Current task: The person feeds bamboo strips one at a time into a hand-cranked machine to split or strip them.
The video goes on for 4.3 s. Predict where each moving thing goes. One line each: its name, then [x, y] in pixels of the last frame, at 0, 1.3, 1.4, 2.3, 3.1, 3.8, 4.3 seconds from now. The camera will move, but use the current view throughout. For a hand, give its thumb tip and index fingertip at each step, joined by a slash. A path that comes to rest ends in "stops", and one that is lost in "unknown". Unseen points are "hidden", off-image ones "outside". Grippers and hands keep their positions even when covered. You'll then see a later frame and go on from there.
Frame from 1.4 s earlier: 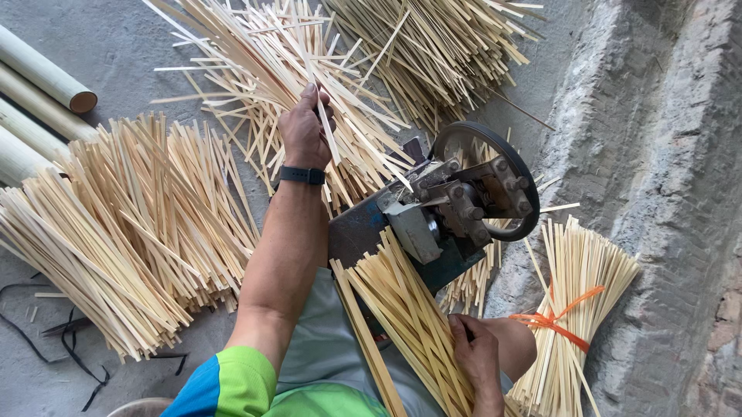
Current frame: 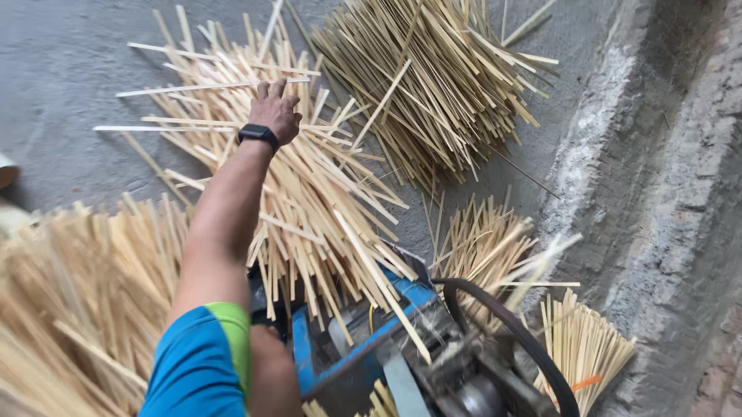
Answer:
handful of thin bamboo strips: hidden hidden hidden hidden [373, 122] [662, 221] hidden
bamboo strip: hidden [490, 311] [497, 301] [355, 87] hidden hidden hidden
left hand: [298, 119]/[297, 103] [413, 270]/[415, 247] [374, 232]/[368, 205] [388, 125]/[395, 132] [399, 151]/[398, 153] [582, 228]/[591, 218] [454, 172]/[456, 169]
right hand: [501, 345]/[521, 356] [495, 318]/[493, 300] [497, 304]/[489, 295] [445, 307]/[447, 303] [464, 284]/[464, 282] [585, 307]/[591, 255] [524, 312]/[516, 321]

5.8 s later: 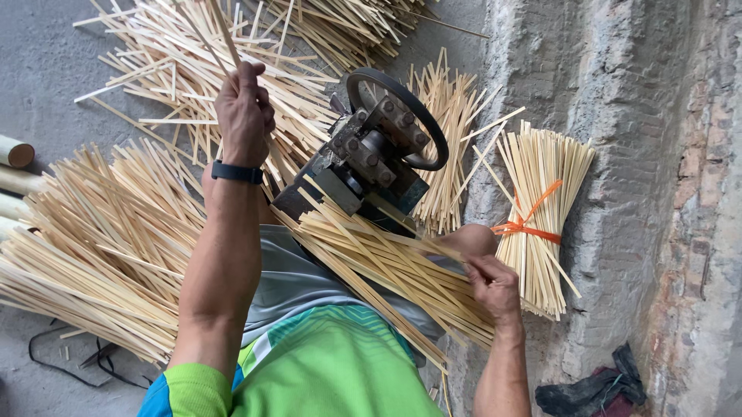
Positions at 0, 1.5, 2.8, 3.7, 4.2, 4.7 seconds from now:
handful of thin bamboo strips: [230, 49] [533, 191] [295, 72] [254, 55] [288, 66] [187, 46]
bamboo strip: [452, 254] [518, 193] hidden hidden hidden hidden
bamboo strip: hidden hidden hidden [443, 226] [318, 100] hidden
left hand: [243, 67]/[262, 74] [423, 222]/[427, 223] [309, 80]/[317, 88] [294, 76]/[307, 88] [323, 85]/[332, 96] [194, 31]/[223, 34]
right hand: [465, 267]/[464, 263] [512, 212]/[500, 208] [421, 255]/[428, 247] [453, 241]/[461, 233] [421, 253]/[430, 244] [475, 263]/[476, 261]

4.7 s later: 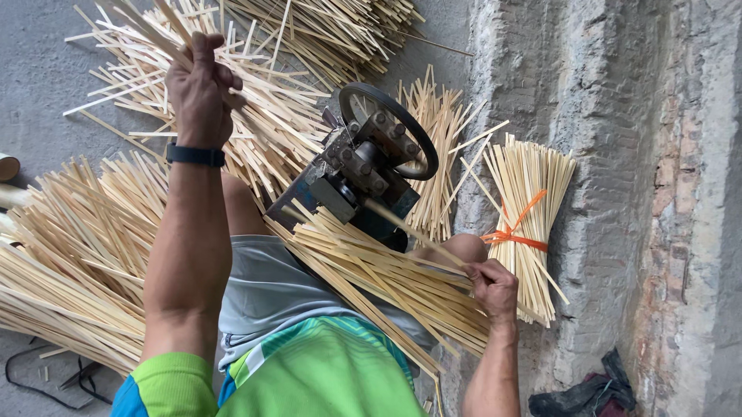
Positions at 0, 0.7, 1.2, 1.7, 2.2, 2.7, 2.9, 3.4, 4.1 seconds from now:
handful of thin bamboo strips: [185, 56] [275, 85] [195, 6] [508, 179] [246, 90] [247, 103] [244, 100] [246, 104] [276, 86]
bamboo strip: [446, 255] [399, 202] [287, 71] [522, 148] [404, 208] hidden hidden hidden hidden
bamboo strip: hidden hidden hidden hidden hidden hidden [453, 272] [448, 253] [403, 208]
left hand: [193, 42]/[221, 45] [318, 117]/[314, 118] outside/[249, 11] [415, 213]/[432, 210] [282, 107]/[297, 121] [283, 117]/[293, 128] [282, 116]/[291, 127] [283, 115]/[292, 125] [319, 114]/[315, 116]
right hand: [464, 269]/[465, 267] [439, 242]/[441, 243] [425, 232]/[427, 231] [479, 203]/[469, 199] [418, 222]/[419, 223] [417, 262]/[419, 256] [442, 272]/[443, 265] [456, 267]/[458, 261] [426, 235]/[431, 230]

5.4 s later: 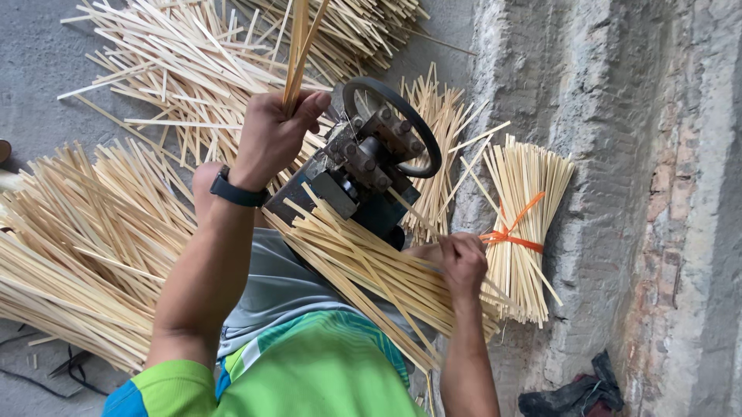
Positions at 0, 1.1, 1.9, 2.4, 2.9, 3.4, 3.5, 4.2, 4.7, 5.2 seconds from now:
handful of thin bamboo strips: [294, 70] [223, 38] [268, 73] [393, 120] [240, 53] [270, 83] [280, 77] [210, 59] [267, 70] [358, 70]
bamboo strip: hidden [438, 253] [326, 119] [384, 179] [432, 228] [357, 155] [323, 116] hidden hidden hidden
bamboo strip: hidden hidden hidden hidden hidden hidden hidden [434, 232] [329, 123] [328, 185]
left hand: [326, 99]/[326, 106] [242, 40]/[258, 46] [304, 89]/[309, 93] [371, 164]/[386, 169] [291, 74]/[307, 89] [312, 101]/[298, 105] [318, 97]/[320, 103] [239, 65]/[254, 77] [311, 95]/[311, 92] [360, 141]/[366, 141]
right hand: [442, 238]/[445, 240] [437, 254]/[435, 252] [411, 224]/[417, 218] [424, 236]/[445, 206] [458, 252]/[459, 250] [415, 236]/[416, 234] [397, 260]/[401, 252] [451, 254]/[457, 246] [416, 231]/[425, 225] [419, 224]/[435, 195]

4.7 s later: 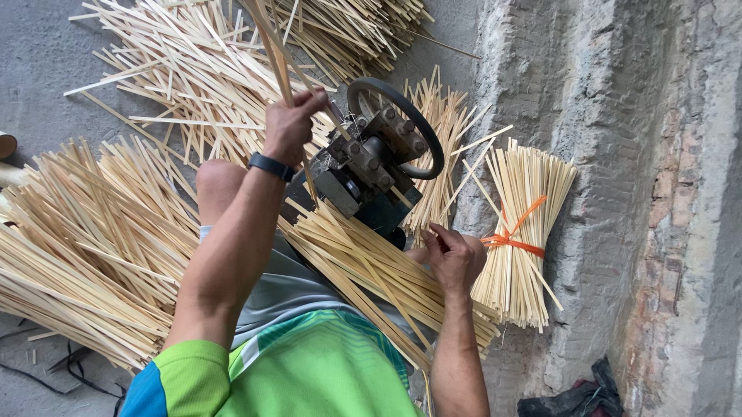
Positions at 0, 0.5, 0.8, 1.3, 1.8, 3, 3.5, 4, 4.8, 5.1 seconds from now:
handful of thin bamboo strips: [281, 72] [372, 73] [490, 176] [261, 63] [287, 79] [236, 13] [505, 137] [133, 101] [125, 122] [159, 125]
bamboo strip: [339, 125] [338, 184] [426, 238] [431, 222] hidden hidden hidden hidden hidden hidden
bamboo strip: hidden hidden hidden hidden hidden [302, 66] [528, 148] [427, 228] hidden hidden
left hand: [323, 97]/[323, 95] [371, 142]/[377, 142] [401, 209]/[395, 203] [304, 90]/[304, 95] [322, 93]/[319, 109] [261, 6]/[270, 24] [443, 218]/[448, 211] [192, 102]/[222, 113] [190, 141]/[210, 151] [213, 143]/[230, 154]
right hand: [422, 233]/[431, 227] [428, 223]/[443, 195] [433, 239]/[439, 229] [460, 246]/[467, 254] [400, 262]/[402, 258] [421, 231]/[429, 226] [472, 203]/[462, 198] [443, 243]/[447, 249] [406, 267]/[408, 260] [406, 271]/[410, 264]

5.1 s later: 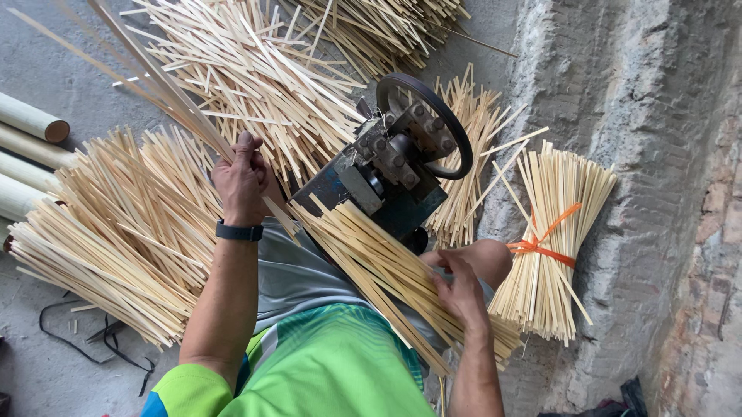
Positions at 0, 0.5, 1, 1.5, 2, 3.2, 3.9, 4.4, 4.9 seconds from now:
handful of thin bamboo strips: [191, 116] [234, 100] [306, 60] outside [312, 30] [204, 55] [253, 58] [309, 67] hidden
bamboo strip: hidden [470, 263] [417, 198] [335, 69] [376, 118] hidden hidden hidden hidden
bamboo strip: hidden hidden hidden hidden hidden hidden [471, 247] [384, 138] [389, 151]
left hand: [243, 135]/[258, 145] [272, 126]/[284, 139] [345, 102]/[344, 103] outside [344, 32]/[363, 52] [249, 66]/[256, 72] [289, 85]/[301, 97] [344, 73]/[346, 74] [426, 146]/[420, 142]
right hand: [429, 270]/[434, 263] [481, 273]/[481, 271] [449, 231]/[450, 229] [446, 234]/[450, 223] [425, 255]/[421, 239] [426, 238]/[435, 225] [474, 251]/[476, 246] [447, 217]/[453, 212] [485, 229]/[488, 201]

